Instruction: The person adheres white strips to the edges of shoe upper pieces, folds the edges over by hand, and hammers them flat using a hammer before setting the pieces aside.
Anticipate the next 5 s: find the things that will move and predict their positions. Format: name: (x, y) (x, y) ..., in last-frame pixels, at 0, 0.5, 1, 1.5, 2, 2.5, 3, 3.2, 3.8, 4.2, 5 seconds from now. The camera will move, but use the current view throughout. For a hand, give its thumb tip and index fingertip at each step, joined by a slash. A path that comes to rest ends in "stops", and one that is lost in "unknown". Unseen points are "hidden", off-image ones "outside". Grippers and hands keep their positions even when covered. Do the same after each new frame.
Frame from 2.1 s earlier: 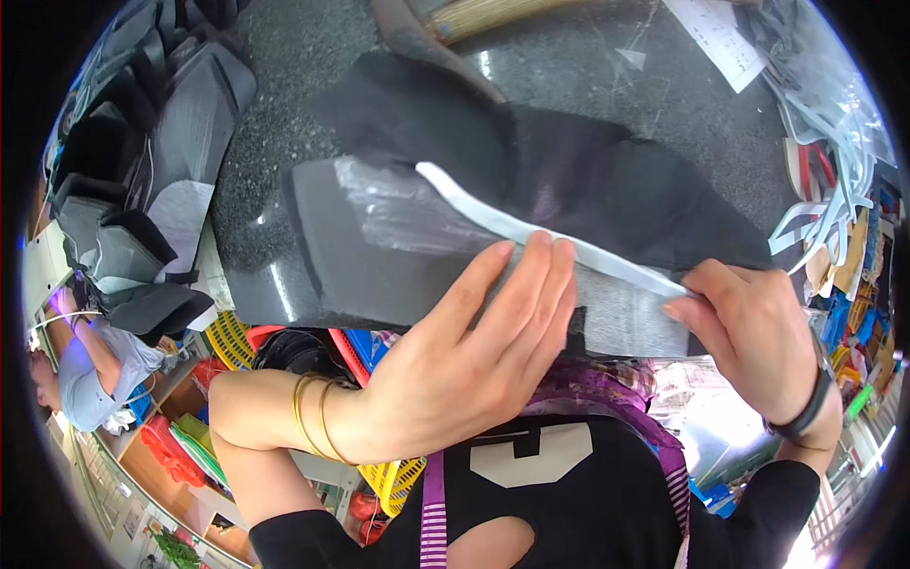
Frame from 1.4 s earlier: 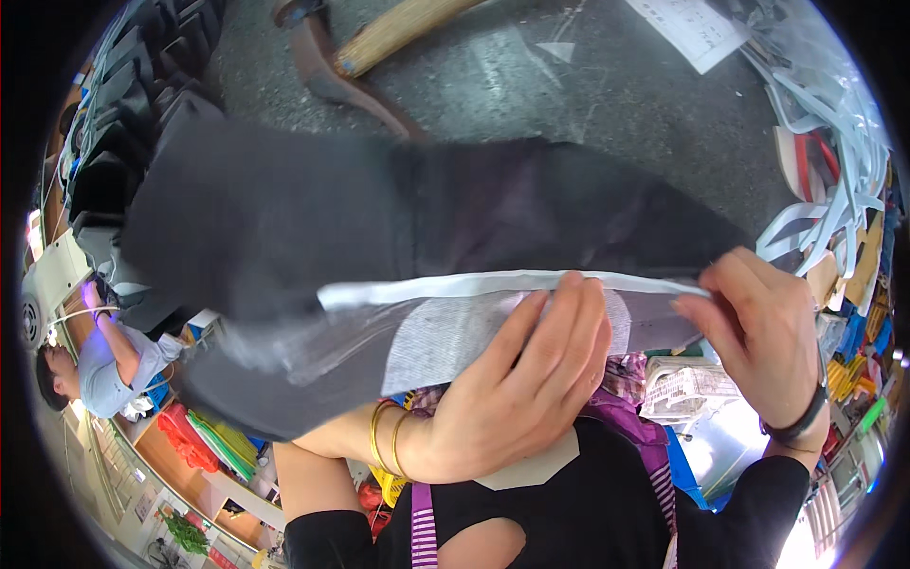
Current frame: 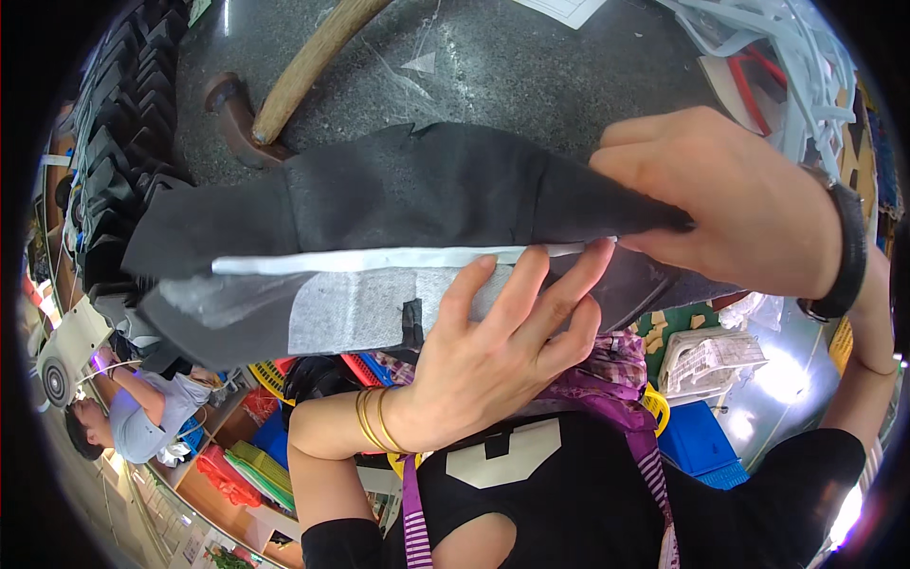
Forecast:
black and grey shoe upper: (419, 245) (439, 252) (434, 270) (454, 298) (427, 303) (422, 342) (462, 283) (459, 307) (504, 263) (504, 240) (517, 363)
white strip: (419, 259) (363, 253) (370, 289) hidden hidden hidden hidden hidden hidden hidden hidden
left hand: (557, 341)/(577, 310) (514, 373)/(518, 348) (435, 378)/(452, 332) (362, 379)/(367, 342) (298, 289)/(267, 268) (301, 340)/(303, 314) (323, 376)/(307, 333) (369, 406)/(333, 318) (430, 364)/(438, 315) (417, 360)/(442, 325) (181, 344)/(158, 337)
right hand: (623, 238)/(621, 185) (631, 282)/(629, 266) (597, 344)/(586, 318) (502, 341)/(463, 303) (419, 333)/(397, 317) (425, 369)/(411, 365) (412, 374)/(366, 339) (477, 354)/(445, 324) (546, 341)/(495, 326) (503, 318)/(487, 301) (329, 387)/(296, 378)

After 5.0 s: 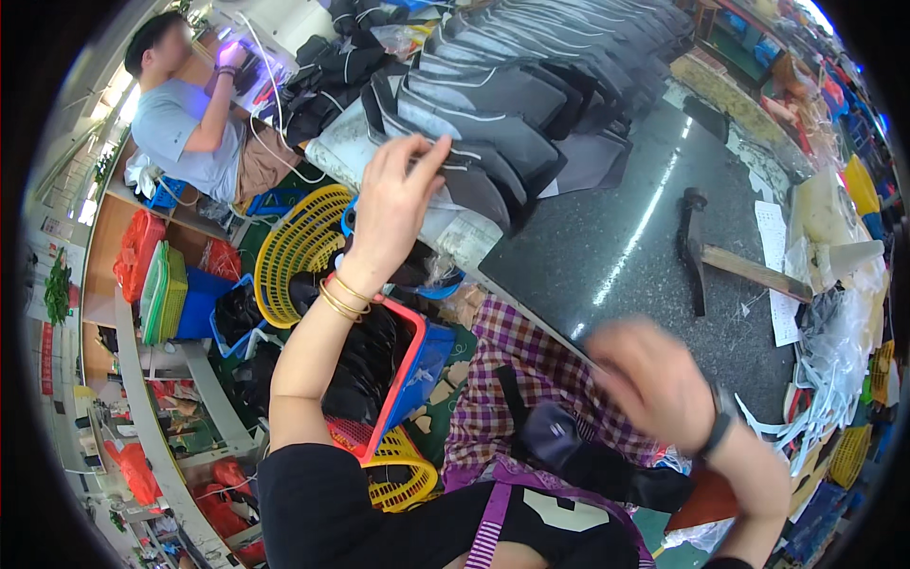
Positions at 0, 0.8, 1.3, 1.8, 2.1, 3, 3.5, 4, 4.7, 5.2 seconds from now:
black and grey shoe upper: (462, 185) (537, 284) (626, 368) (632, 359) (646, 376) (655, 378) (641, 380) (613, 355) (685, 365) (667, 345)
wooden-handled hammer: (728, 263) (735, 261) (781, 337) (765, 402) (751, 425) (730, 419) (716, 436) (676, 423) (750, 391) (716, 387)
left hand: (435, 175)/(447, 145) (455, 256)/(466, 237) (667, 372)/(671, 357) (688, 370)/(690, 364) (669, 378)/(687, 372) (619, 373)/(650, 371) (594, 377)/(617, 372) (562, 354)/(583, 350) (645, 349)/(661, 344) (614, 320)/(634, 315)
right hand: (593, 378)/(590, 351) (706, 258)/(674, 218) (759, 345)/(761, 302) (751, 406)/(753, 385) (741, 419)/(741, 406) (720, 410)/(727, 387) (699, 426)/(712, 402) (662, 399)/(679, 381) (732, 376)/(733, 361) (701, 363)/(706, 347)

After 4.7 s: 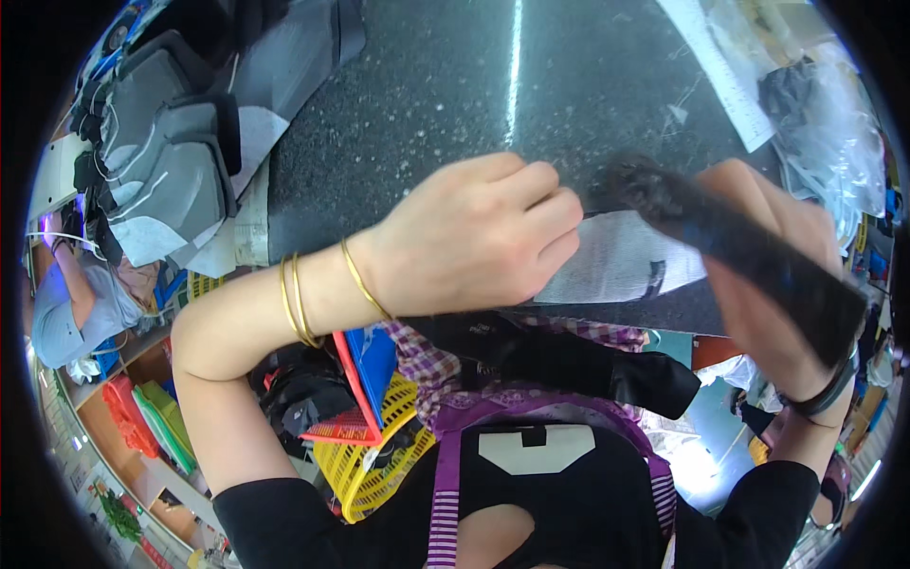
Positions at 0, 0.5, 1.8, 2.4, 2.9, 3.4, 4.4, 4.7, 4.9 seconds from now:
black and grey shoe upper: (604, 259) (550, 253) (580, 216) (636, 176) (644, 196) (644, 196) (589, 176) (564, 176) (558, 180)
wooden-handled hammer: (732, 245) (665, 249) (626, 56) stops
white strip: hidden hidden hidden (818, 221) hidden hidden (728, 296) (606, 266) (587, 256)
white strip: hidden hidden hidden hidden hidden (759, 13) (505, 6) stops
left hand: (537, 242)/(557, 225) (465, 230)/(488, 209) (561, 288)/(613, 254) (551, 277)/(587, 246) (593, 392)/(624, 378) (811, 60)/outside (468, 221)/(509, 180) (512, 304)/(528, 244) (512, 312)/(519, 254)
right hand: (695, 252)/(690, 228) (631, 252)/(630, 219) (622, 208)/(634, 116) (832, 198)/(841, 209) unknown

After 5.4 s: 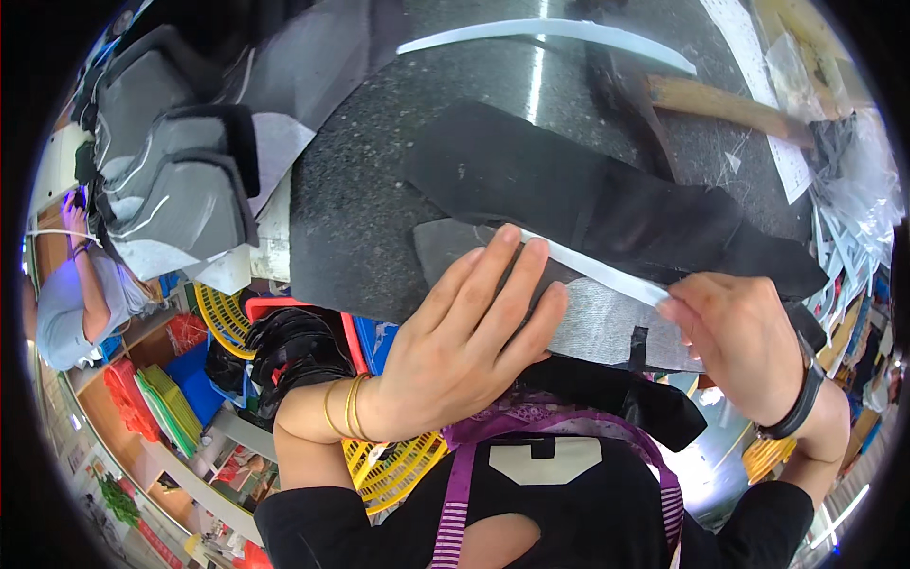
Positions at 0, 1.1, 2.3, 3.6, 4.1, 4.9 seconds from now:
black and grey shoe upper: (604, 253) (556, 262) (582, 278) (593, 288) (576, 336) (521, 343)
white strip: (626, 284) (587, 285) (579, 292) (544, 273) (508, 269) hidden
left hand: (539, 351)/(556, 292) (577, 381)/(597, 338) (637, 372)/(680, 356) (525, 371)/(579, 338) (508, 379)/(533, 345) (440, 318)/(459, 289)
right hand: (671, 313)/(689, 317) (701, 354)/(717, 346) (724, 306)/(758, 280) (680, 397)/(688, 375) (618, 370)/(613, 330) (577, 383)/(586, 385)

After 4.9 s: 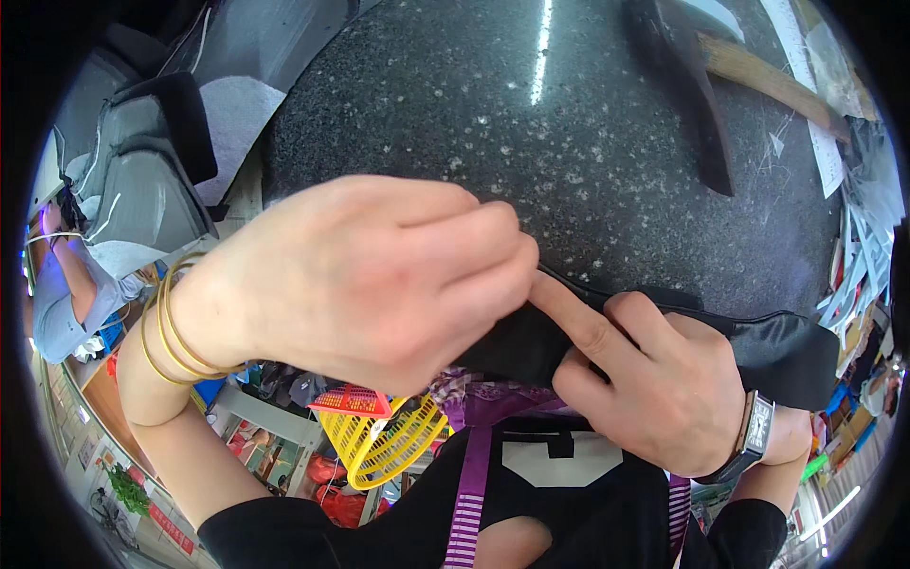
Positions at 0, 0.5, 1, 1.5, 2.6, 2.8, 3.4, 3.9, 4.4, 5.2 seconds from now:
black and grey shoe upper: (540, 334) (623, 309) (595, 268) (615, 280) (549, 324) (585, 339) (622, 380) stops
black and grey shoe upper: (142, 213) (142, 213) (142, 213) (142, 213) (142, 213) (142, 213) (46, 316) (560, 302) (566, 302) (591, 337)
wooden-handled hammer: (732, 64) (732, 64) (732, 64) (732, 64) (732, 64) (732, 64) (769, 85) (813, 346) (832, 300) (813, 290)
left hand: (446, 306)/(470, 272) (407, 345)/(460, 307) (462, 308)/(521, 222) (633, 264)/(631, 245) (575, 440)/(598, 433) (199, 231)/(164, 194) unknown
right hand: (600, 379)/(611, 384) (584, 368)/(579, 351) (664, 325)/(672, 289) (682, 371)/(669, 318) (664, 414)/(635, 383) (646, 414)/(621, 392) (724, 91)/(696, 36) (778, 355)/(796, 309) (792, 314)/(797, 289) (795, 283)/(801, 261)

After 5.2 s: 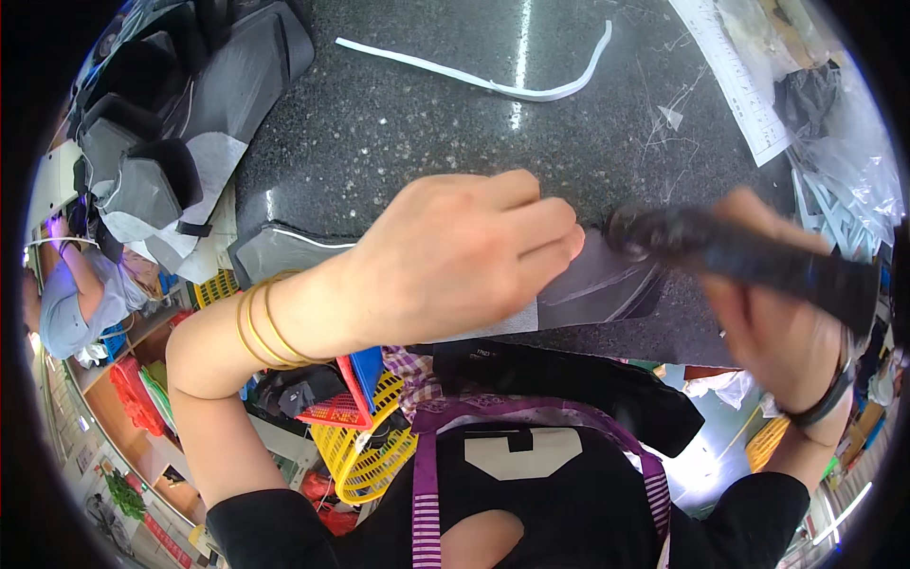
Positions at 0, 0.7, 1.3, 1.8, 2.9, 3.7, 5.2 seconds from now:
black and grey shoe upper: (476, 320) (444, 309) (486, 323) (453, 348) (517, 299) (482, 302) (462, 215)
wooden-handled hammer: (739, 259) (685, 300) (693, 289) (545, 409) (635, 314) (591, 198) hidden
white strip: (498, 88) (498, 88) (498, 88) (498, 88) (498, 88) (498, 88) (464, 26)
left hand: (516, 262)/(562, 238) (455, 274)/(490, 260) (428, 307)/(453, 281) (401, 315)/(423, 300) (432, 284)/(459, 269) (401, 295)/(416, 259) (461, 312)/(483, 284)
right hand: (720, 256)/(721, 230) (648, 310)/(654, 271) (691, 272)/(689, 240) (520, 389)/(557, 360) (605, 303)/(597, 262) (567, 237)/(564, 200) (495, 4)/outside

